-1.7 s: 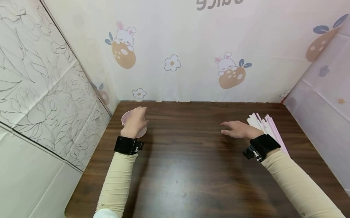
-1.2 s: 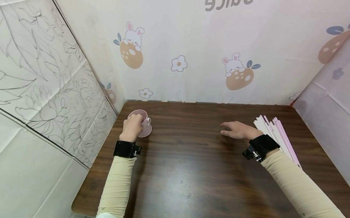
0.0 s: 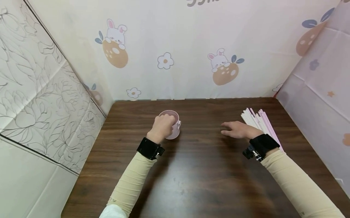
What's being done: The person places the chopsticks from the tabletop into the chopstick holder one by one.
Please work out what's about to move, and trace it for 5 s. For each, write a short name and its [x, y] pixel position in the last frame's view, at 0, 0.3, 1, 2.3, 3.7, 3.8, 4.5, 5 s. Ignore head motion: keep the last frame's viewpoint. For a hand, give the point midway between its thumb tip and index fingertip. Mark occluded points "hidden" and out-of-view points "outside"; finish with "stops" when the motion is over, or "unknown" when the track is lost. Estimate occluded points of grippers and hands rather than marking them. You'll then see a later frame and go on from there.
white chopstick: hidden hidden hidden hidden [228, 124] [226, 124] [218, 121] [216, 122]
left hand: [176, 128] [179, 128] [219, 131] [218, 133] [222, 131] [222, 131] [226, 133] [222, 135]
right hand: [227, 129] [231, 129] [239, 128] [257, 125] [233, 114] [231, 114] [225, 114] [223, 117]

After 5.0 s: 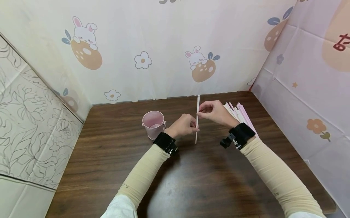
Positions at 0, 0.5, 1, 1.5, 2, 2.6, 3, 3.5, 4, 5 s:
white chopstick: [197, 119] [193, 118] [165, 103] [152, 104] [158, 108] [161, 109] [159, 108] stops
left hand: [204, 131] [199, 129] [174, 112] [160, 115] [162, 122] [162, 123] [163, 113] [182, 127] [190, 140] [193, 141]
right hand: [203, 114] [213, 120] [215, 121] [214, 122] [215, 123] [214, 123] [220, 119] [233, 119] [233, 119] [223, 123]

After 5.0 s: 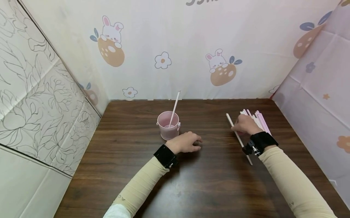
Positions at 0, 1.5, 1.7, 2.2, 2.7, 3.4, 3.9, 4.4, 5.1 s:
white chopstick: [240, 139] [198, 113] [181, 106] [167, 105] [177, 109] [180, 113] stops
white chopstick: hidden hidden hidden hidden hidden hidden hidden [250, 135] [228, 137]
left hand: [207, 145] [207, 121] [192, 110] [176, 112] [179, 120] [180, 122] [205, 109] [214, 138] [212, 139]
right hand: [240, 130] [218, 122] [219, 126] [228, 126] [241, 122] [253, 121] [252, 123] [250, 126] [230, 125]

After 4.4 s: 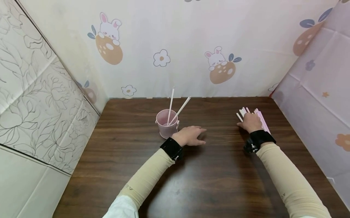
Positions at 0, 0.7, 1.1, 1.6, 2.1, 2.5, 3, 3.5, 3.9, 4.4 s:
white chopstick: [249, 133] [227, 135] [211, 121] [208, 119] [198, 112] [163, 90] [169, 107] [182, 112] stops
left hand: [213, 136] [211, 137] [216, 131] [216, 123] [206, 115] [173, 93] [175, 113] [180, 117] [177, 115] [184, 124]
right hand: [249, 124] [229, 123] [219, 112] [217, 113] [221, 111] [228, 115] [236, 116] [244, 117] [249, 120] [252, 126]

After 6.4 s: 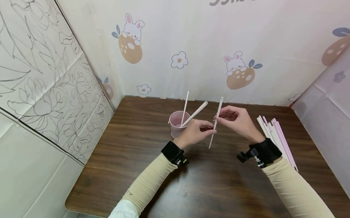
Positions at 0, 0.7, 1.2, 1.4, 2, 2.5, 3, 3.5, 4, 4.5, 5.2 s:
white chopstick: [216, 123] [185, 102] [186, 107] [189, 109] [195, 114] stops
white chopstick: hidden hidden hidden hidden hidden hidden [268, 141] [257, 148] [228, 134] [219, 133] [209, 124]
left hand: [222, 131] [195, 106] [189, 116] [191, 118] [191, 122] [212, 117] [220, 145] [217, 147] [222, 146] [224, 146] [214, 136]
right hand: [224, 117] [239, 119] [252, 123] [254, 124] [253, 127] [267, 129] [269, 133] [256, 137] [233, 127] [226, 130] [227, 142]

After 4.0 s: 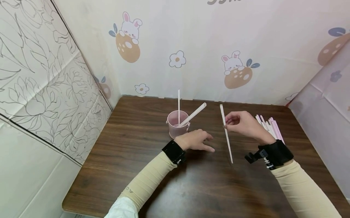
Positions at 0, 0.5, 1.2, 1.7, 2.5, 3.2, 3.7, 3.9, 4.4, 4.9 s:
white chopstick: [226, 134] [217, 132] [207, 123] [177, 102] [192, 113] stops
white chopstick: hidden hidden hidden hidden hidden hidden hidden [267, 139] [246, 141] [217, 136]
left hand: [220, 146] [222, 145] [212, 135] [185, 112] [186, 123] [204, 127] [218, 144] [215, 146] [217, 147] [222, 145]
right hand: [231, 126] [224, 129] [225, 141] [237, 136] [268, 128] [268, 125] [268, 125] [269, 126] [248, 131] [224, 130]

